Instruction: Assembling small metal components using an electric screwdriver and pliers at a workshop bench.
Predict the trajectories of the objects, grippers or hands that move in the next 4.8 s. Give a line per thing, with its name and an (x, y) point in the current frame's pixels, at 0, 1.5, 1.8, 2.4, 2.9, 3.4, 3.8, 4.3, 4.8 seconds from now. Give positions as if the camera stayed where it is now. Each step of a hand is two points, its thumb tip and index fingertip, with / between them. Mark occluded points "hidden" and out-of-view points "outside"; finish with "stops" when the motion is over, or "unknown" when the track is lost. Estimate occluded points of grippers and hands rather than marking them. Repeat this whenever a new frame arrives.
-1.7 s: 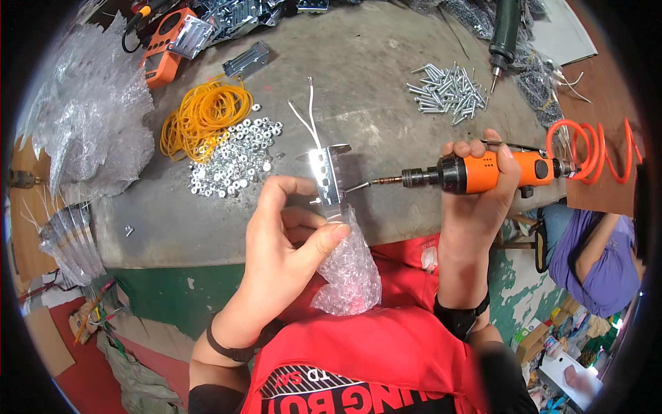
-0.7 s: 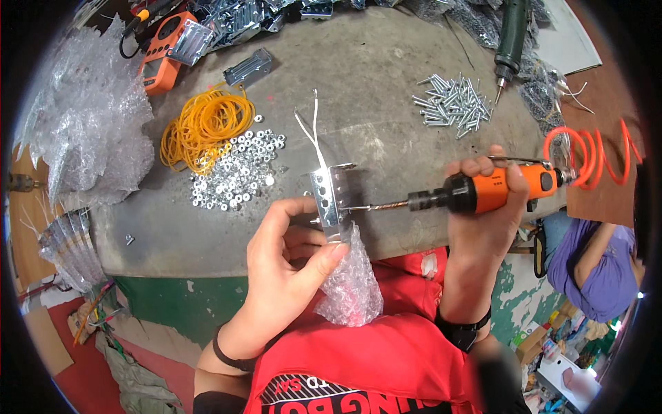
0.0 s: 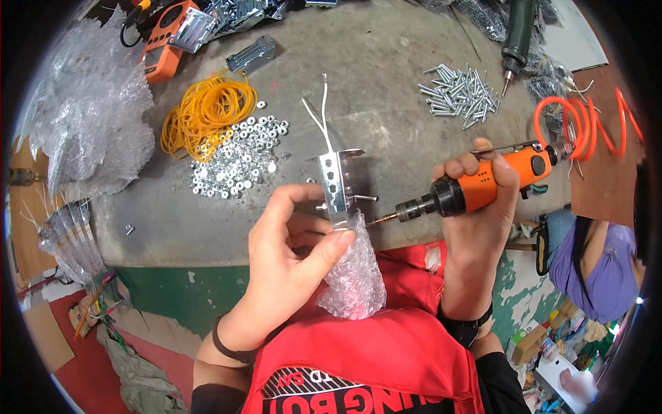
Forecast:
bubble-wrapped heating element with brackets: (345, 231) (341, 233) (344, 229) (344, 231) (351, 243) (372, 252) (384, 243) (391, 245) (344, 254)
left hand: (349, 234)/(319, 194) (338, 230)/(313, 188) (345, 229)/(318, 190) (347, 230)/(320, 191) (353, 249)/(328, 208) (301, 208)/(307, 183) (324, 221)/(320, 212) (329, 238)/(330, 227) (315, 243)/(327, 225)
right hand: (506, 160)/(484, 143) (511, 161)/(488, 149) (509, 159)/(486, 142) (507, 156)/(486, 142) (506, 163)/(486, 148) (502, 167)/(483, 152) (503, 162)/(485, 148) (508, 164)/(490, 148) (502, 165)/(477, 158)

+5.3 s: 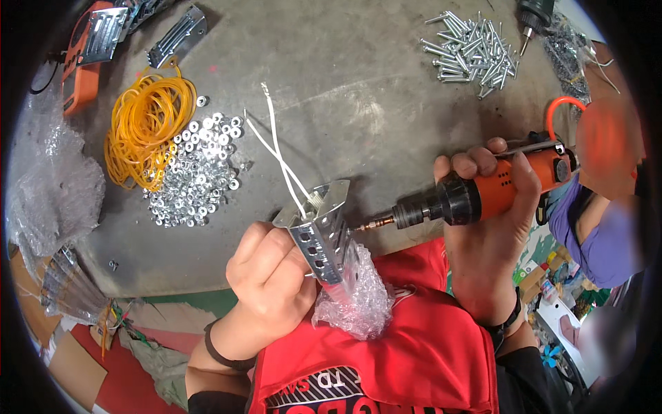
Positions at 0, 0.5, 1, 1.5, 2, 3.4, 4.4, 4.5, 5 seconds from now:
orange pneumatic screwdriver: (492, 189) (489, 183) (565, 163) (580, 143) (582, 158) stops
bubble-wrapped heating element with brackets: (343, 272) (342, 263) (321, 243) (301, 281) (168, 269) (103, 282) (282, 306) (216, 283) (60, 326)
left hand: (306, 262)/(313, 243) (304, 254)/(312, 239) (307, 280)/(267, 199) (285, 322)/(267, 263) (239, 363)/(268, 385) (145, 334)/(124, 274) (257, 330)/(230, 304) (166, 332)/(127, 340) (64, 325)/(52, 331)
right hand: (534, 160)/(500, 146) (529, 151)/(493, 125) (563, 160)/(545, 132) (579, 153)/(594, 138) (304, 324)/(267, 253) (101, 100)/(119, 83) (326, 341)/(234, 310) (274, 261)/(223, 223) (222, 319)/(154, 310)

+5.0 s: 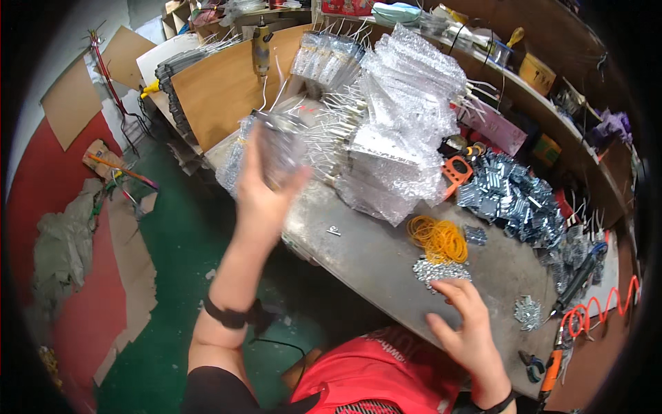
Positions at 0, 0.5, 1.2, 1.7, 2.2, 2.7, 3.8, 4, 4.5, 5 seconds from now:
bubble-wrapped heating element with brackets: (277, 153) (237, 144) (230, 145) stops
bubble-wrapped heating element with white wires: (395, 151) (395, 151) (384, 148) (411, 205) (413, 353) (440, 330) (451, 357) (463, 311) (465, 324) (468, 331)
ribbed metal bracket: (475, 235) (475, 235) (475, 235) (475, 235) (473, 233) (521, 281) (479, 333) (495, 271) (490, 287) (493, 297)
left hand: (306, 172)/(258, 131) (255, 150)/(228, 107) (264, 192)/(256, 164) (376, 211)/(383, 188) (432, 351)/(435, 341) (468, 321)/(466, 310) (469, 322)/(469, 347) (479, 269)/(491, 296) (477, 287)/(484, 309) (483, 297)/(488, 314)
right hand: (429, 320)/(433, 285) (425, 323)/(424, 299) (388, 163)/(398, 143) (446, 216)/(426, 228) (468, 236)/(480, 230) (532, 269)/(519, 280) (503, 346)/(515, 330) (520, 325)/(523, 316) (519, 332)/(519, 327) (510, 321)/(513, 313)

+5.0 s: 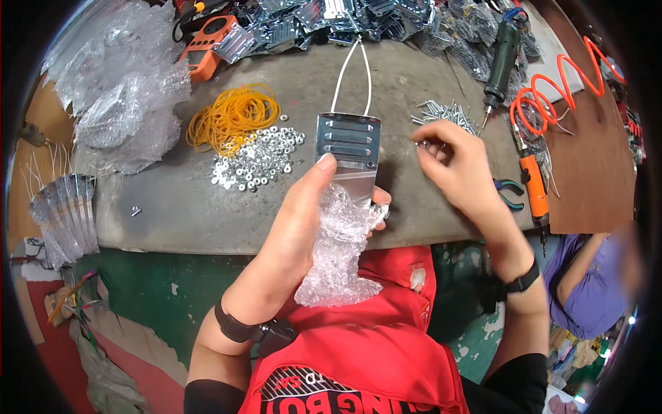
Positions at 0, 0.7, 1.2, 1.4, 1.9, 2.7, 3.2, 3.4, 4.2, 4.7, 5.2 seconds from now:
bubble-wrapped heating element with white wires: (342, 212) (359, 227) (369, 214) (390, 208) (390, 204) (395, 211) (395, 213) (392, 210) (372, 231) (382, 236) (362, 234)
ribbed metal bracket: (349, 142) (370, 141) (374, 117) (392, 137) (391, 137) (401, 135) (402, 133) (396, 138) (376, 159) (378, 159) (368, 164)
ribbed metal bracket: (235, 45) (235, 45) (235, 45) (235, 45) (247, 39) (371, 135) (382, 132) (382, 135) (371, 155) (370, 160) (358, 161)
silver screw: (422, 144) (368, 163) (355, 137) (378, 156) (377, 158) hidden hidden hidden hidden hidden hidden
left hand: (327, 152)/(368, 166) (373, 192)/(384, 171) (390, 181)/(373, 160) (384, 217)/(364, 171) (228, 52)/(226, 50) (355, 121)/(365, 110) (365, 118)/(367, 106) (362, 124)/(365, 112) (369, 218)/(364, 169) (377, 228)/(373, 181) (351, 230)/(345, 181)
right hand: (424, 154)/(420, 140) (386, 166)/(391, 154) (349, 246)/(384, 151) (372, 225)/(407, 153) (381, 211)/(408, 147) (398, 210)/(414, 142) (394, 210)/(410, 144) (390, 214)/(409, 147) (369, 239)/(395, 166) (375, 168)/(376, 148) (488, 166)/(494, 143)

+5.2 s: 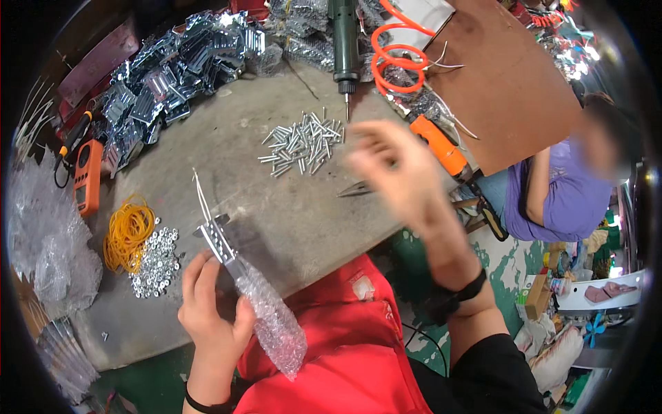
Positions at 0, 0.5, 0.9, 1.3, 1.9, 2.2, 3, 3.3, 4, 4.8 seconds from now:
orange pneumatic screwdriver: (442, 147) (472, 148) (462, 168) (430, 170) (359, 190) (355, 193) stops
bubble-wrapped heating element with white wires: (255, 295) (267, 296) (260, 299) (261, 295) (258, 295) (259, 293) (264, 302) (281, 293) stops
ribbed metal bracket: (221, 238) (242, 236) (235, 246) (238, 243) (235, 244) (239, 243) (246, 254) (262, 242) stops
ribbed metal bracket: (209, 242) (209, 255) (213, 254) (212, 253) (203, 260) (204, 255) (207, 270) (239, 256) stops
left hand: (247, 294)/(217, 258) (265, 296)/(234, 259) (258, 306)/(228, 269) (262, 303)/(230, 264) (266, 303)/(227, 264) (268, 302)/(230, 262) (262, 305)/(230, 274) (193, 274)/(185, 251) (184, 284)/(179, 276) (180, 284)/(178, 280)
right hand: (355, 165)/(358, 135) (462, 159)/(459, 139) (456, 156)/(447, 128) (450, 148)/(426, 118) (375, 164)/(356, 152) (373, 169)/(353, 154) (371, 175)/(348, 158) stops

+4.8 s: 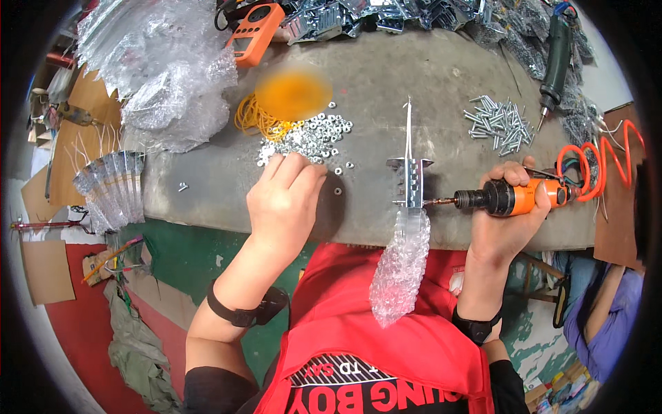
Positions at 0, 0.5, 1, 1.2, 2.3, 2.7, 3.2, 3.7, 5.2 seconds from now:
orange pneumatic screwdriver: (519, 198) (518, 197) (519, 201) (519, 201) (516, 205) (523, 203) (520, 208) (518, 214) (515, 210)
ribbed metal bracket: (419, 183) (416, 181) (418, 185) (416, 186) (416, 190) (404, 188) (396, 190) (396, 193) (433, 206)
ribbed metal bracket: (405, 183) (402, 181) (405, 184) (404, 185) (404, 190) (393, 188) (385, 190) (385, 193) (415, 204)
silver screw: (399, 203) (397, 201) (399, 204) (398, 204) hidden (387, 208) (379, 211) (379, 213) (407, 227)
left hand: (315, 179)/(318, 173) (324, 186)/(328, 178) (393, 206)/(390, 197) (394, 205)/(391, 196) (399, 218)/(393, 211) (407, 250)/(377, 198) (390, 282)/(376, 195) (386, 284)/(377, 190) (339, 212)/(342, 184)
right hand: (543, 188)/(530, 161) (541, 186)/(530, 160) (543, 189)/(532, 161) (544, 189)/(531, 161) (547, 200)/(538, 175) (555, 194)/(538, 162) (544, 196)/(533, 174) (544, 198)/(529, 172) (532, 188)/(516, 173)

